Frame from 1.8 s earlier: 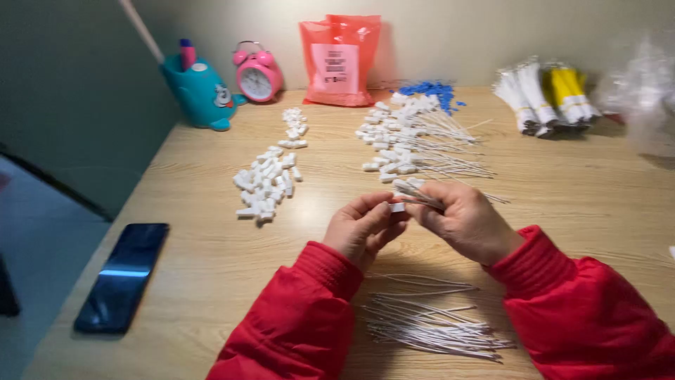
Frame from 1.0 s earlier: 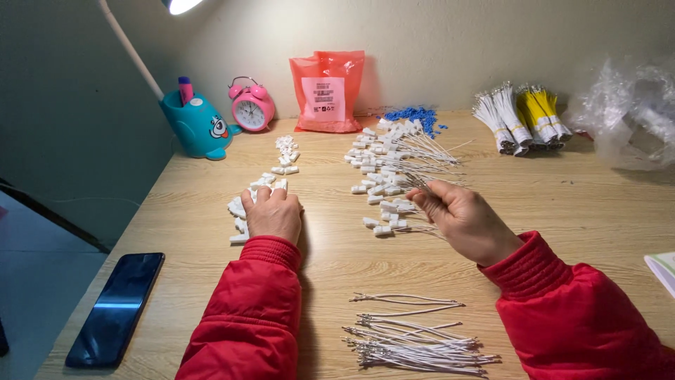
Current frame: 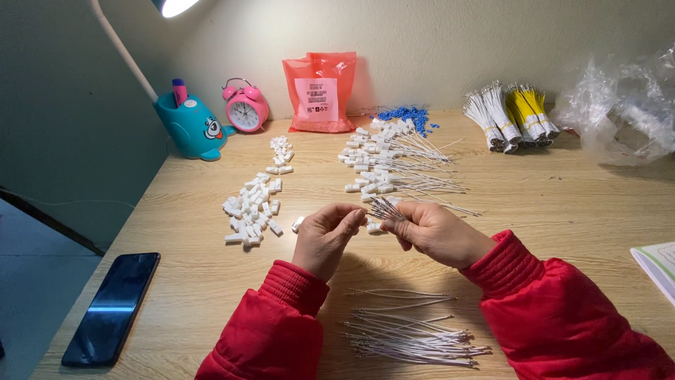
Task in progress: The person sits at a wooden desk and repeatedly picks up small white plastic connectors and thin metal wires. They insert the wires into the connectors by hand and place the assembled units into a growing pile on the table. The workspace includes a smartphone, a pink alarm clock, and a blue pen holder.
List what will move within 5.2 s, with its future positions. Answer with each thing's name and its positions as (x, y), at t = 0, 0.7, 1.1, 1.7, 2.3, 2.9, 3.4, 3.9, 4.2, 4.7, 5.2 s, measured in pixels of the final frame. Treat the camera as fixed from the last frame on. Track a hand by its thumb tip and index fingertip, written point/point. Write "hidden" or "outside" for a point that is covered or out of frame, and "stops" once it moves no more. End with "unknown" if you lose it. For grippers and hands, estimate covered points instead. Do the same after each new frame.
bunch of thin white wires: (392, 213) (397, 211) (400, 207) (399, 210) (395, 219) (391, 224) (386, 230) (385, 230) (456, 159) (423, 191) (398, 204)
small white plastic connector: (298, 224) (298, 224) (300, 223) (363, 231) (361, 230) (361, 234) (362, 234) (364, 232) (375, 230) stops
left hand: (362, 212)/(364, 210) (363, 225)/(364, 225) (306, 223)/(294, 211) (364, 237)/(364, 225) (358, 233)/(362, 224) (355, 232)/(363, 225) (356, 232)/(364, 225) (359, 228)/(365, 223) (370, 215)/(371, 206) (298, 222)/(279, 219) (336, 218)/(342, 201)
right hand: (380, 216)/(392, 236) (385, 220)/(397, 237) (389, 218)/(397, 230) (387, 222)/(395, 230) (388, 230)/(384, 227) (388, 232)/(383, 229) (386, 236)/(378, 232) (379, 234)/(373, 229) (442, 165)/(437, 172) (412, 193)/(407, 205) (391, 207)/(390, 222)

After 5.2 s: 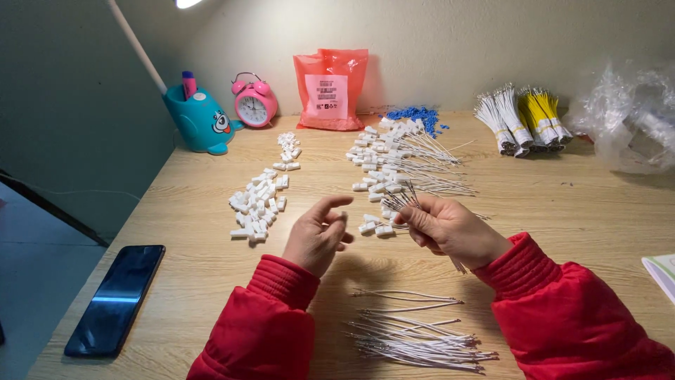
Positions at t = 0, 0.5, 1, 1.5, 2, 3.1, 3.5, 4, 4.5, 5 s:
bunch of thin white wires: (408, 205) (398, 217) (398, 217) (399, 215) (412, 205) (412, 208) (409, 208) (407, 213) (401, 214) (412, 202)
left hand: (344, 217)/(351, 200) (380, 223)/(382, 223) (377, 221)/(378, 225) (378, 223)/(380, 227) (379, 225)/(379, 226) (360, 220)/(362, 210) (363, 222)/(364, 210) (367, 225)/(367, 213) (374, 226)/(372, 214) (289, 196)/(293, 196)
right hand: (401, 207)/(399, 223) (391, 220)/(394, 239) (389, 221)/(397, 242) (392, 218)/(393, 237) (398, 209)/(402, 225) (402, 220)/(400, 218) (403, 221)/(401, 221) (400, 226)/(402, 228) (395, 226)/(398, 233) (409, 207)/(408, 219)

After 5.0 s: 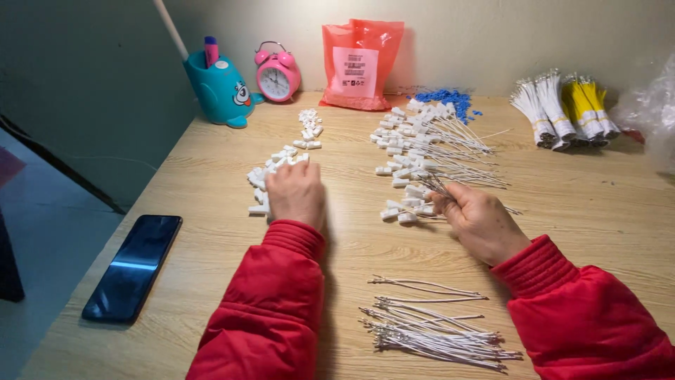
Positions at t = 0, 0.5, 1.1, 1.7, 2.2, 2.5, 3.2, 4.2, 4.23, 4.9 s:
bunch of thin white wires: (441, 190) (453, 177) (432, 201) (436, 202) (435, 199) (431, 203) (425, 196) (428, 197) (428, 196) (431, 204)
left hand: (310, 175)/(314, 175) (326, 187)/(339, 178) (402, 206)/(405, 206) (387, 202)/(390, 192) (388, 196)/(389, 199) (393, 200)/(390, 205) (371, 191)/(358, 175) (334, 198)/(335, 187) (332, 196)/(332, 186) (374, 211)/(386, 197)
right hand: (438, 195)/(435, 208) (443, 183)/(436, 196) (419, 209)/(423, 223) (427, 213)/(428, 220) (430, 211)/(431, 216) (425, 215)/(426, 221) (424, 208)/(423, 217) (427, 201)/(427, 215) (427, 201)/(426, 216) (422, 211)/(424, 223)

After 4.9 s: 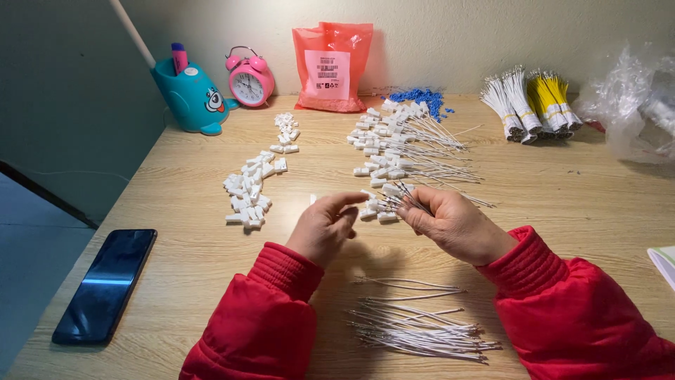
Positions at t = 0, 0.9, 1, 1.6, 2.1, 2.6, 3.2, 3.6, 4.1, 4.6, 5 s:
bunch of thin white wires: (409, 202) (409, 200) (409, 201) (411, 198) (405, 202) (402, 207) (400, 208) (400, 203) (418, 181) (399, 201) (395, 202)
left hand: (355, 212)/(366, 198) (364, 204)/(369, 194) (364, 205)/(367, 196) (368, 208)/(369, 197) (374, 212)/(374, 201) (376, 213)/(376, 204) (374, 210)/(373, 202) (376, 211)/(375, 202) (320, 204)/(319, 197) (368, 201)/(368, 188) (378, 210)/(378, 207)
right hand: (400, 209)/(404, 221) (400, 211)/(400, 219) (400, 210)/(402, 219) (404, 215)/(408, 221) (404, 217)/(409, 217) (399, 220)/(401, 218) (400, 220)/(399, 216) (399, 210)/(396, 214) (419, 186)/(416, 194) (390, 210)/(393, 229) (390, 213)/(392, 231)

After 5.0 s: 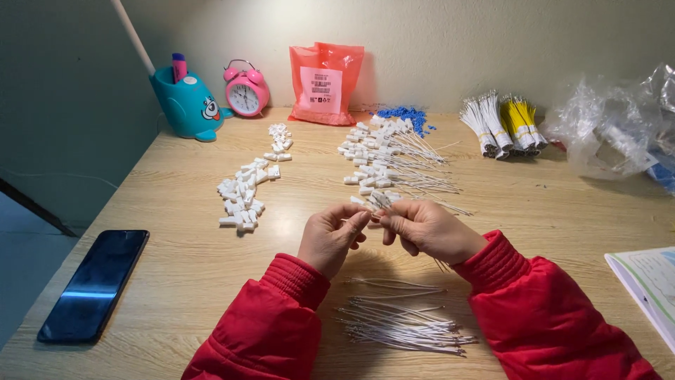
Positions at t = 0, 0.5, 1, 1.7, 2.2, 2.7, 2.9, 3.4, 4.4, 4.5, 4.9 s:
bunch of thin white wires: (384, 207) (396, 207) (395, 208) (392, 210) (391, 208) (386, 210) (384, 213) (380, 216) (410, 182) (392, 213) (381, 192)
left hand: (367, 215)/(367, 213) (366, 216)/(366, 213) (356, 210)/(358, 195) (349, 203)/(348, 199) (352, 204)/(351, 206) (357, 209)/(354, 210) (358, 210)/(354, 210) (362, 214)/(357, 214) (266, 202)/(261, 199) (264, 202)/(264, 199) (272, 209)/(270, 198)
right hand: (379, 217)/(381, 233) (380, 218)/(385, 223) (385, 218)/(390, 226) (384, 220)/(389, 224) (386, 220)/(389, 222) (385, 221)/(388, 221) (384, 222)/(385, 222) (376, 226)/(377, 226) (409, 192)/(402, 206) (397, 221)/(393, 236) (382, 203)/(376, 211)

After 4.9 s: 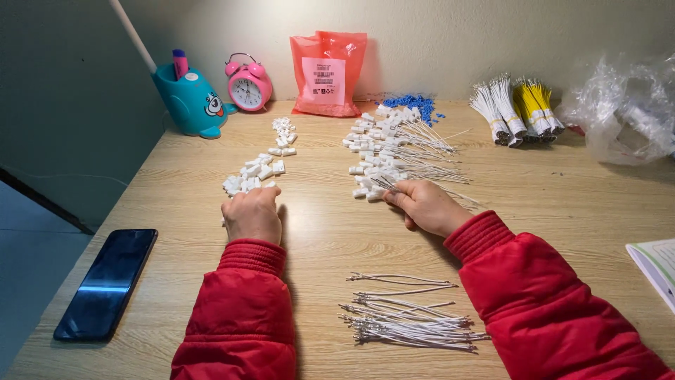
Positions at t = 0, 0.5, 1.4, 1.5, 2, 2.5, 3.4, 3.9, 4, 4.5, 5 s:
bunch of thin white wires: (387, 185) (387, 204) (398, 204) (399, 203) (405, 200) (405, 201) (393, 205) (391, 206) (389, 205) (402, 172) (426, 148)
left hand: (278, 205)/(275, 194) (364, 215)/(368, 205) (369, 216)/(370, 213) (370, 217)/(370, 213) (361, 215)/(361, 202) (363, 217)/(364, 204) (370, 216)/(369, 205) (365, 216)/(365, 205) (365, 217)/(365, 207) (294, 184)/(295, 182) (280, 185)/(284, 189)
right hand: (388, 196)/(383, 205) (384, 213)/(384, 230) (383, 220)/(385, 218) (384, 218)/(383, 217) (395, 210)/(400, 218) (397, 213)/(395, 213) (390, 216)/(386, 222) (385, 215)/(379, 217) (386, 216)/(379, 216) (408, 185)/(406, 193) (426, 158)/(421, 161)

